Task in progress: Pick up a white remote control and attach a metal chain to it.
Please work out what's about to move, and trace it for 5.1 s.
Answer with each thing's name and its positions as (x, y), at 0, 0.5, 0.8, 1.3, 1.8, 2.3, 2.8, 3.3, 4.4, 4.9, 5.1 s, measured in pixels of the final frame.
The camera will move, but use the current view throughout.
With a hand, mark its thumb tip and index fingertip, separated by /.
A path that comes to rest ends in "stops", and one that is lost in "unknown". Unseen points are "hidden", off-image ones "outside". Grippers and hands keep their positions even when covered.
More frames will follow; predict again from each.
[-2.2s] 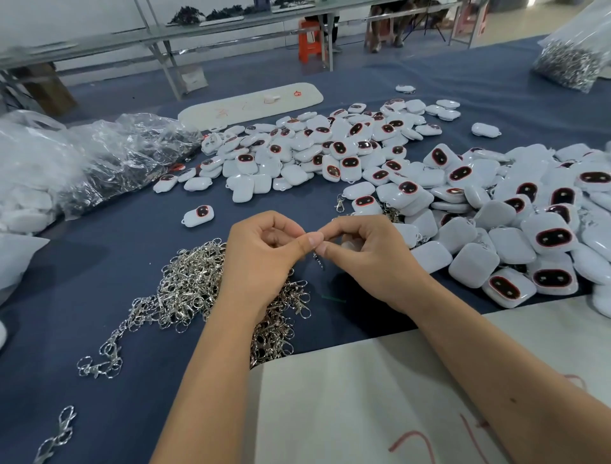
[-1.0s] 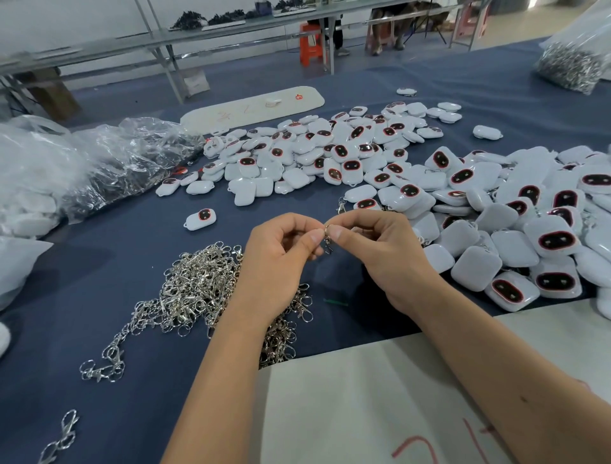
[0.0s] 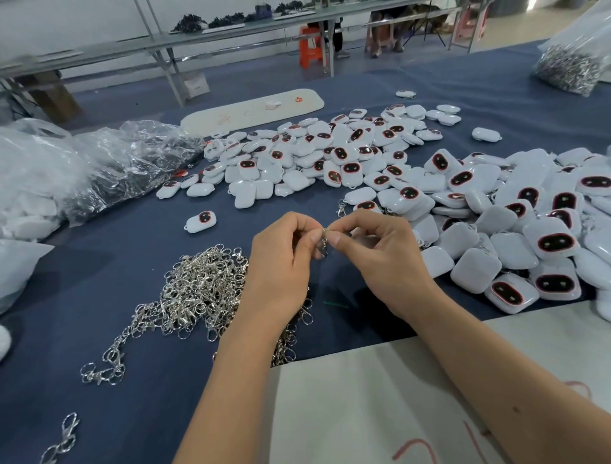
metal chain with clasp: (323, 246) (325, 246) (330, 253) (334, 255) (334, 257) (337, 256) (338, 246) (323, 262) (330, 250) (321, 237) (319, 234)
small white remote control: (361, 233) (365, 231) (367, 229) (354, 229) (353, 234) (356, 232) (356, 226) (340, 231) (347, 219) stops
left hand: (313, 230)/(322, 236) (307, 236)/(317, 243) (315, 242)/(324, 250) (318, 246)/(326, 253) (317, 246)/(326, 255) (320, 242)/(327, 247) (329, 240)/(330, 233) (311, 252)/(322, 252) (317, 240)/(323, 236) (317, 232)/(322, 230) (317, 231)/(318, 230)
right hand: (328, 232)/(328, 238) (351, 209)/(352, 232) (336, 219)/(344, 226) (344, 220)/(341, 217) (342, 230)/(338, 226) (341, 227)/(341, 223) (349, 214)/(344, 217) (333, 231)/(332, 224) (336, 220)/(342, 222) (336, 225)/(338, 221) (334, 220)/(339, 217)

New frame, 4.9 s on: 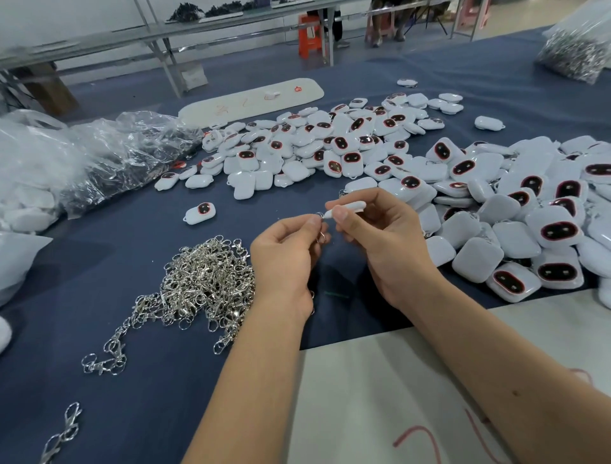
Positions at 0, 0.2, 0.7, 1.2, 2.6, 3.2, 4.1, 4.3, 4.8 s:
metal chain with clasp: (322, 228) (319, 225) (329, 231) (316, 215) hidden (376, 200) hidden hidden hidden
small white remote control: (345, 209) (345, 209) (349, 208) (341, 210) (403, 208) stops
metal chain with clasp: hidden hidden hidden hidden hidden (290, 248) (310, 219) (312, 227) (315, 226)
small white remote control: (352, 165) (352, 165) (352, 165) (352, 165) hidden hidden (344, 261) (343, 258) (357, 240)
small white remote control: (332, 165) (332, 165) (332, 165) (332, 165) (332, 163) (301, 185) (284, 200) stops
left hand: (317, 222)/(322, 220) (317, 221)/(318, 220) (320, 227)/(326, 226) (313, 220)/(324, 219) (294, 241)/(288, 235) (286, 251)/(297, 244) (301, 225)/(309, 212) (309, 227)/(310, 215) (307, 233)/(315, 224)
right hand: (336, 214)/(338, 210) (334, 210)/(340, 207) (343, 208)/(344, 201) (338, 214)/(336, 203) (338, 195)/(339, 180) (326, 201)/(321, 180) (318, 225)/(309, 236) (316, 219)/(308, 234) (323, 224)/(324, 216)

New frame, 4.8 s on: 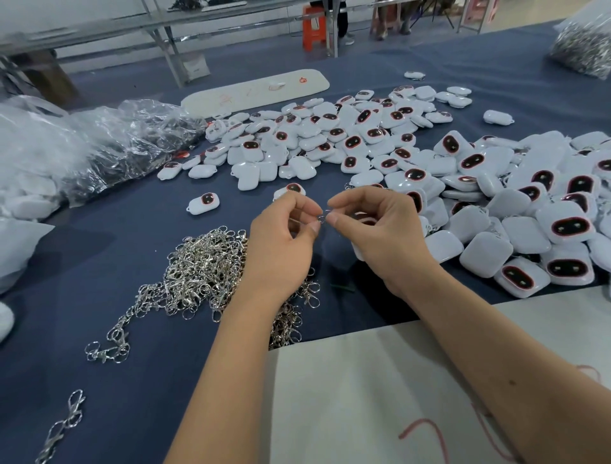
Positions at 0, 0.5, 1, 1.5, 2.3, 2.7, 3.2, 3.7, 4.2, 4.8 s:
metal chain with clasp: (322, 217) (321, 214) (322, 220) (318, 230) (325, 227) (326, 224) (323, 222) (328, 221) (343, 234) (345, 238)
small white remote control: (364, 232) (363, 225) (365, 224) (365, 228) (366, 234) (367, 225) (360, 237) (356, 224) (360, 204) (360, 208)
left hand: (313, 225)/(322, 216) (315, 213)/(321, 214) (315, 211)/(323, 213) (306, 223)/(315, 230) (316, 218)/(324, 222) (319, 217)/(328, 221) (317, 208)/(322, 212) (312, 216)/(319, 221) (332, 234)/(336, 233) (331, 236)/(337, 236)
right hand: (329, 215)/(331, 207) (329, 212)/(327, 204) (335, 209)/(327, 210) (333, 208)/(332, 224) (332, 219)/(324, 216) (336, 215)/(328, 217) (329, 210)/(324, 213) (356, 209)/(357, 193) (350, 190)/(363, 192) (350, 199)/(367, 200)

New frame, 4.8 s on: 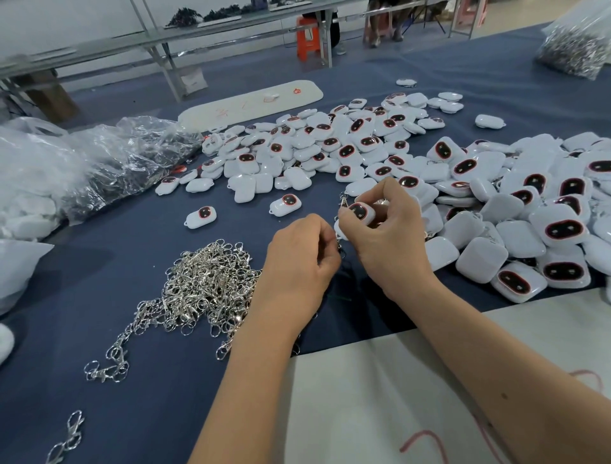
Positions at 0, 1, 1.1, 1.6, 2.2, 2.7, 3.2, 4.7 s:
metal chain with clasp: (340, 248) (334, 245) (328, 250) (319, 229) (314, 248) (307, 215) (313, 236) (304, 233)
small white remote control: (354, 218) (352, 220) (350, 220) (336, 213) (334, 221) (331, 205) (333, 215) (325, 220)
left hand: (326, 247)/(332, 246) (320, 236)/(328, 241) (314, 238)/(327, 241) (312, 222)/(310, 217) (302, 240)/(317, 240) (304, 217)/(304, 211) (299, 235)/(309, 237) (279, 215)/(273, 255)
right hand: (344, 209)/(361, 209) (342, 204)/(364, 210) (340, 207)/(365, 212) (335, 204)/(336, 201) (327, 213)/(334, 210) (329, 212)/(333, 195) (328, 211)/(332, 205) (328, 222)/(322, 205)

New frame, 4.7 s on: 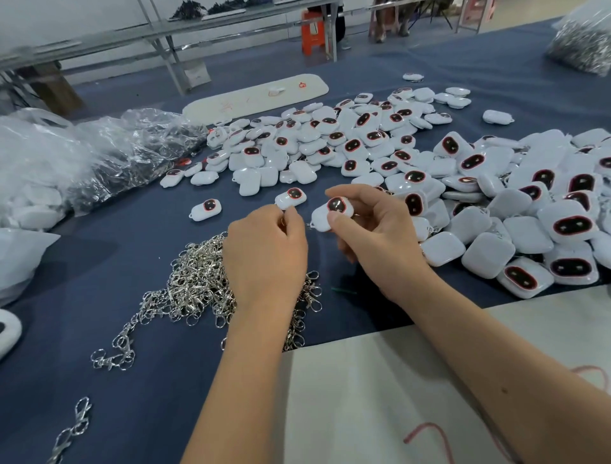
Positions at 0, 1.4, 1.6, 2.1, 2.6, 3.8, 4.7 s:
metal chain with clasp: (309, 226) (316, 212) (329, 211) (324, 219) (329, 225) (322, 213) (331, 208)
small white remote control: (331, 213) (346, 201) (344, 200) (343, 204) (345, 207) (323, 234) (329, 233)
left hand: (285, 208)/(278, 247) (316, 224)/(314, 212) (318, 214)/(313, 206) (313, 214)/(315, 208) (312, 222)/(317, 222) (304, 215)/(306, 206) (313, 217)/(320, 205)
right hand: (334, 215)/(328, 198) (348, 210)/(342, 184) (347, 210)/(342, 184) (346, 212)/(339, 188) (346, 212)/(340, 190) (333, 214)/(332, 210) (344, 209)/(341, 205)

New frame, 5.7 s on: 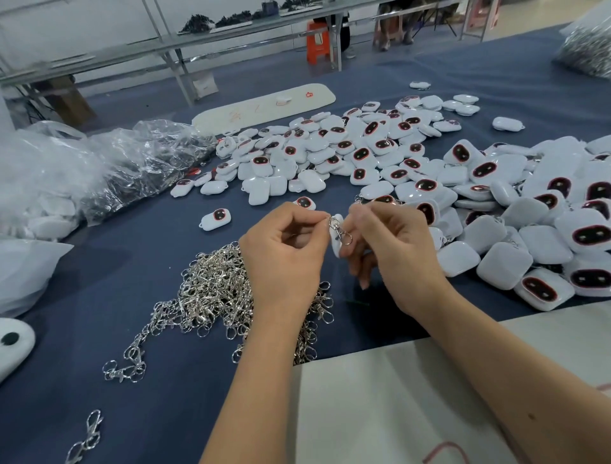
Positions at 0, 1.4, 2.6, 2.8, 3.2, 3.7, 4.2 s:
metal chain with clasp: (341, 232) (350, 222) hidden hidden hidden hidden hidden
small white remote control: (337, 236) (352, 249) (426, 235) (440, 232) stops
small white remote control: (303, 204) (303, 204) (303, 204) (303, 214) (303, 232) (372, 234) (370, 245)
left hand: (325, 221)/(327, 221) (333, 231)/(328, 227) (292, 248)/(296, 245) (288, 262)/(299, 259) (295, 277)/(295, 278) (327, 229)/(316, 225) (331, 227)/(321, 231)
right hand: (353, 208)/(345, 236) (364, 208)/(365, 212) (347, 232)/(337, 208) (302, 243)/(279, 200) (298, 231)/(304, 223) (350, 229)/(346, 234) (334, 246)/(333, 242)

